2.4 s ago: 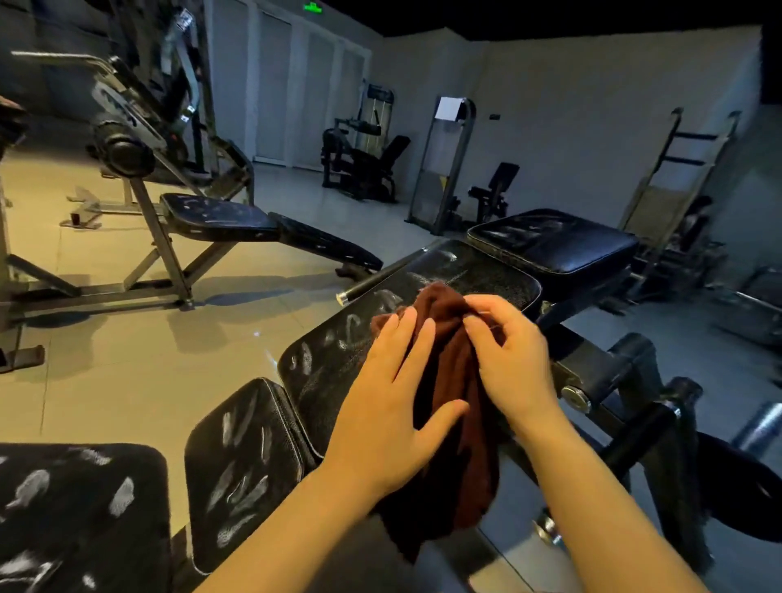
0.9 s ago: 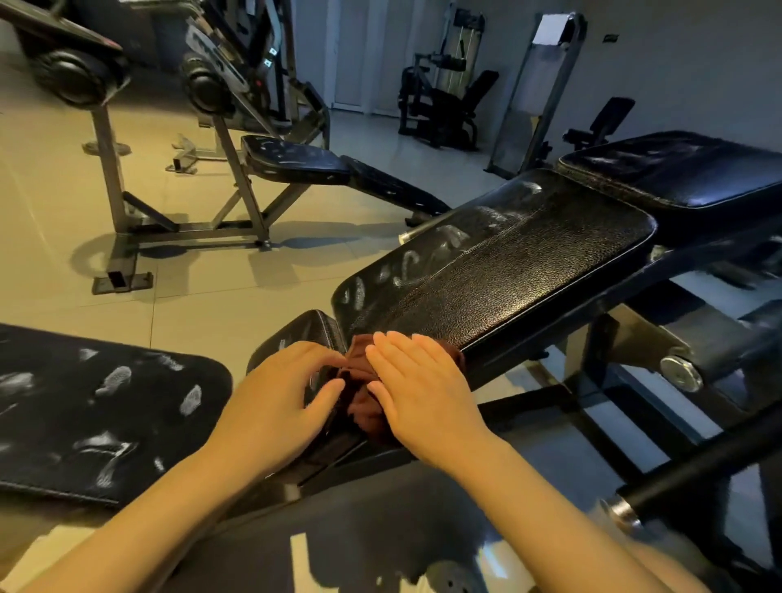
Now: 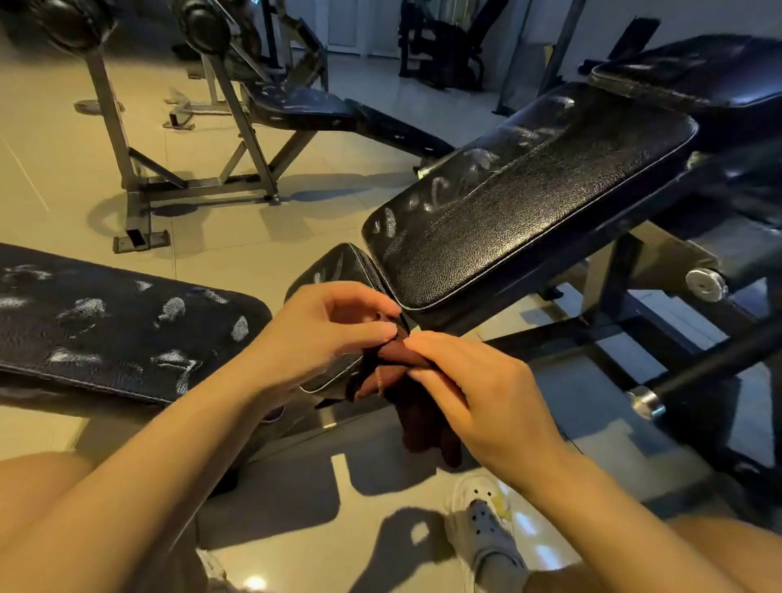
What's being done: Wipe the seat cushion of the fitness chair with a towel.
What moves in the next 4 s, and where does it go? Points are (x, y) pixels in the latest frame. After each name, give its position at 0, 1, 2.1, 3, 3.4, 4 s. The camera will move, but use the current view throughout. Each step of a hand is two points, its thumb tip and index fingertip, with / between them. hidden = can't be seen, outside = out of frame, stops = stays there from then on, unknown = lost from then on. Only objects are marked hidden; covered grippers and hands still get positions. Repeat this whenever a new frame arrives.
dark red-brown towel: (409, 391) (321, 384) (358, 398) (384, 322) (322, 359) (350, 345)
left hand: (398, 331)/(404, 316) (342, 292)/(368, 284) (241, 391)/(228, 360) (280, 459)/(274, 437) (223, 426)/(223, 410) (178, 376)/(183, 370)
right hand: (414, 364)/(401, 334) (356, 423)/(329, 403) (467, 334)/(464, 333) (332, 346)/(336, 302) (324, 357)/(353, 318) (289, 379)/(312, 344)

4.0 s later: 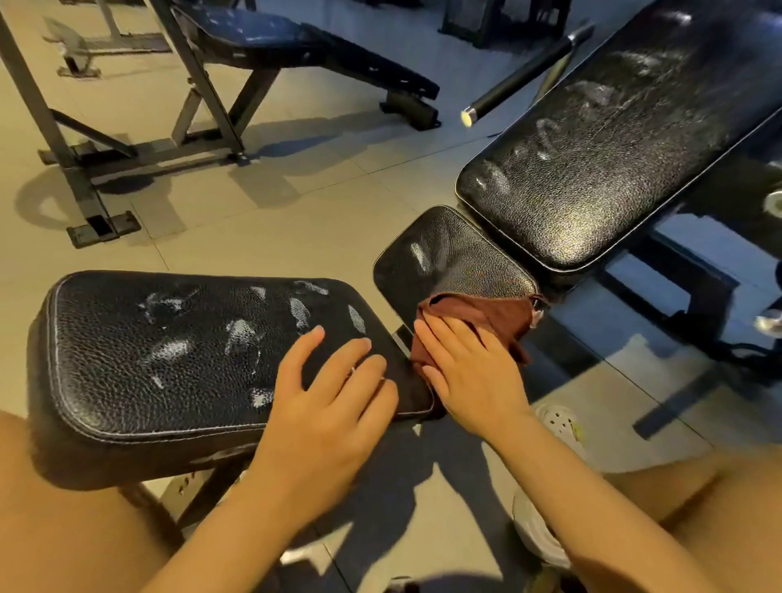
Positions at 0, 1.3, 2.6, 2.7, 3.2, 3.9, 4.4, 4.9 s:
dark red-brown towel: (483, 318) (475, 335) (519, 312) (469, 342) (522, 321) (487, 324) (480, 323) (532, 511)
left hand: (370, 390)/(373, 383) (372, 394)/(368, 382) (391, 388)/(380, 366) (389, 386)/(377, 367) (393, 388)/(381, 368) (347, 416)/(334, 396) (334, 460)/(333, 440) (464, 534)/(449, 459)
right hand: (428, 364)/(431, 322) (439, 379)/(439, 331) (467, 317)/(475, 286) (493, 286)/(493, 265) (454, 299)/(458, 281) (440, 370)/(441, 323) (431, 381)/(426, 325) (604, 437)/(537, 404)

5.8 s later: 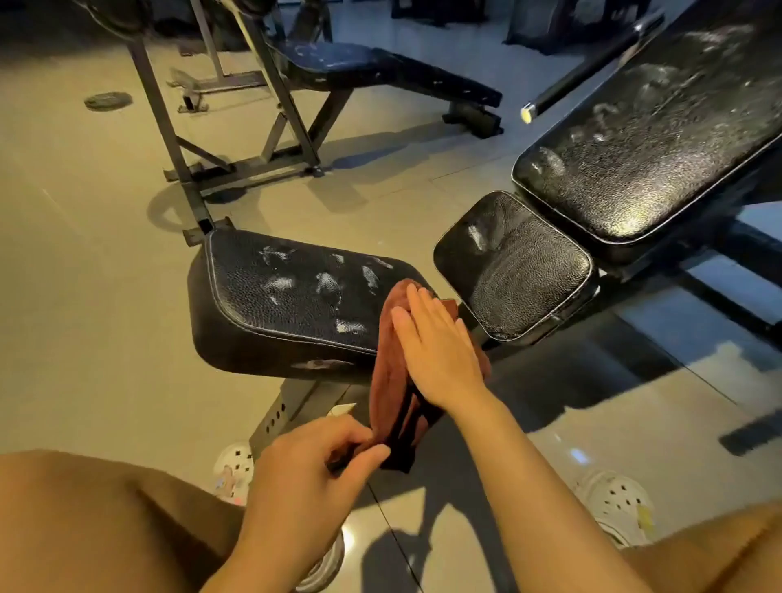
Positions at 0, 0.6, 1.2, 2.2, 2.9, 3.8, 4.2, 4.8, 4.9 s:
dark red-brown towel: (397, 373) (366, 367) (429, 367) (422, 366) (433, 373) (418, 328) (312, 330) (270, 336) (309, 346)
left hand: (399, 449)/(383, 436) (337, 438)/(330, 450) (234, 252)/(245, 229) (215, 249)/(235, 221) (201, 245)/(217, 212) (181, 246)/(205, 203) (155, 237)/(195, 194) (166, 237)/(205, 197) (168, 241)/(202, 200)
right hand: (404, 308)/(411, 277) (366, 303)/(361, 278) (418, 306)/(423, 304) (423, 317)/(414, 297) (437, 307)/(435, 306) (349, 308)/(340, 274) (307, 328)/(320, 290) (242, 347)/(265, 279) (286, 357)/(303, 289)

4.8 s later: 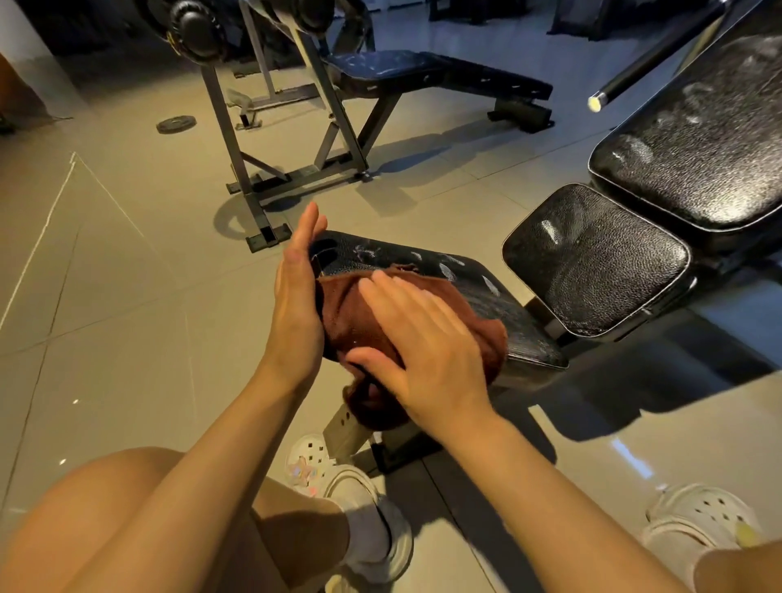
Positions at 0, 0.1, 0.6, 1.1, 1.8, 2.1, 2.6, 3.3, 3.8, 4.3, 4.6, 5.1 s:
dark red-brown towel: (373, 330) (406, 340) (439, 347) (521, 380) (418, 346) (525, 377) (389, 323) (458, 316) (518, 380) (471, 355) (477, 326) (395, 384)
left hand: (297, 237)/(317, 201) (293, 241)/(310, 204) (313, 250)/(327, 205) (308, 259)/(327, 227) (308, 255)/(320, 222) (313, 254)/(318, 221) (310, 256)/(315, 216) (313, 262)/(313, 209) (302, 260)/(310, 211) (298, 281)/(281, 248) (425, 393)/(387, 375) (400, 433)/(374, 418)
right hand: (349, 340)/(365, 277) (385, 351)/(397, 286) (413, 350)/(430, 292) (521, 361)/(535, 322) (398, 348)/(420, 291) (511, 372)/(535, 324) (368, 316)/(375, 267) (379, 310)/(369, 328) (527, 321)/(516, 325) (469, 317)/(457, 338) (402, 298)/(379, 294) (384, 302)/(369, 258)

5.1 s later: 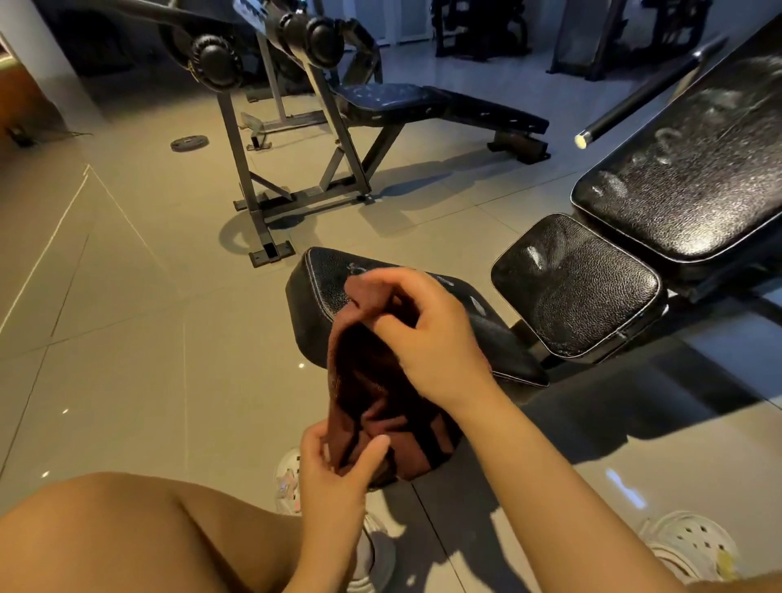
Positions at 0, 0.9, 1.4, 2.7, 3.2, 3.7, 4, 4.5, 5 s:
dark red-brown towel: (379, 391) (494, 423) (458, 444) (428, 374) (454, 360) (503, 377) (454, 355) (461, 370) (468, 384)
left hand: (383, 440)/(359, 425) (380, 402)/(390, 415) (335, 385)/(333, 384) (316, 272)/(313, 225) unknown
right hand: (371, 314)/(359, 273) (593, 348)/(608, 315) (580, 397)/(600, 411) (445, 319)/(443, 306) (456, 325)/(466, 309) (511, 334)/(508, 337) (453, 345)/(464, 323) unknown

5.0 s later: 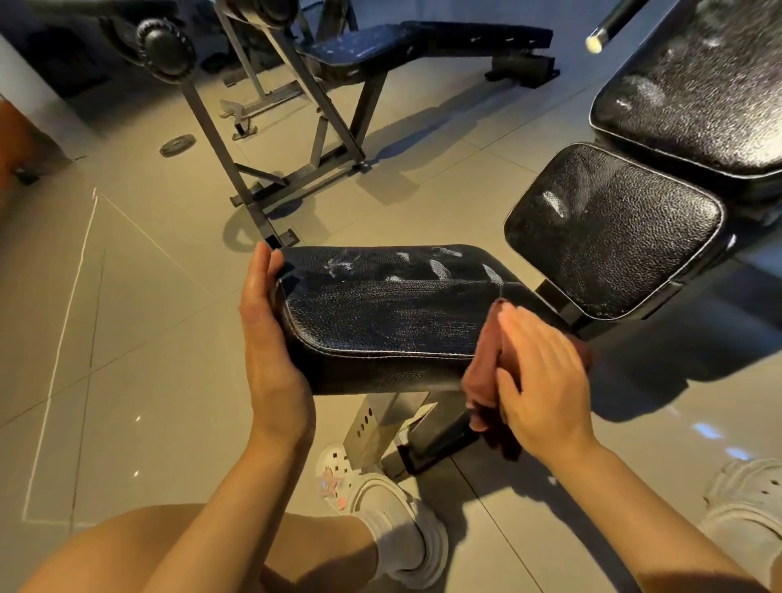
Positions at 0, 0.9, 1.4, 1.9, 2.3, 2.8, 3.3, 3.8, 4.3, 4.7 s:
dark red-brown towel: (491, 373) (501, 359) (508, 354) (702, 309) (606, 232) (626, 229) (628, 280) (621, 205) (622, 285) (657, 422)
left hand: (260, 292)/(265, 240) (281, 293)/(283, 254) (294, 300)/(289, 259) (450, 310)/(418, 252) (474, 311)/(448, 253) (471, 316)/(447, 258) (475, 323)/(452, 266) (484, 339)/(460, 282) (479, 368)/(464, 305) (405, 373)/(388, 316)
right hand: (498, 358)/(509, 311) (491, 305)/(512, 283) (516, 334)/(514, 297) outside/(750, 238) (593, 264)/(618, 214) (637, 245)/(655, 200) (604, 327)/(574, 295) (628, 217)/(645, 167) (585, 334)/(554, 287) (624, 356)/(598, 329)

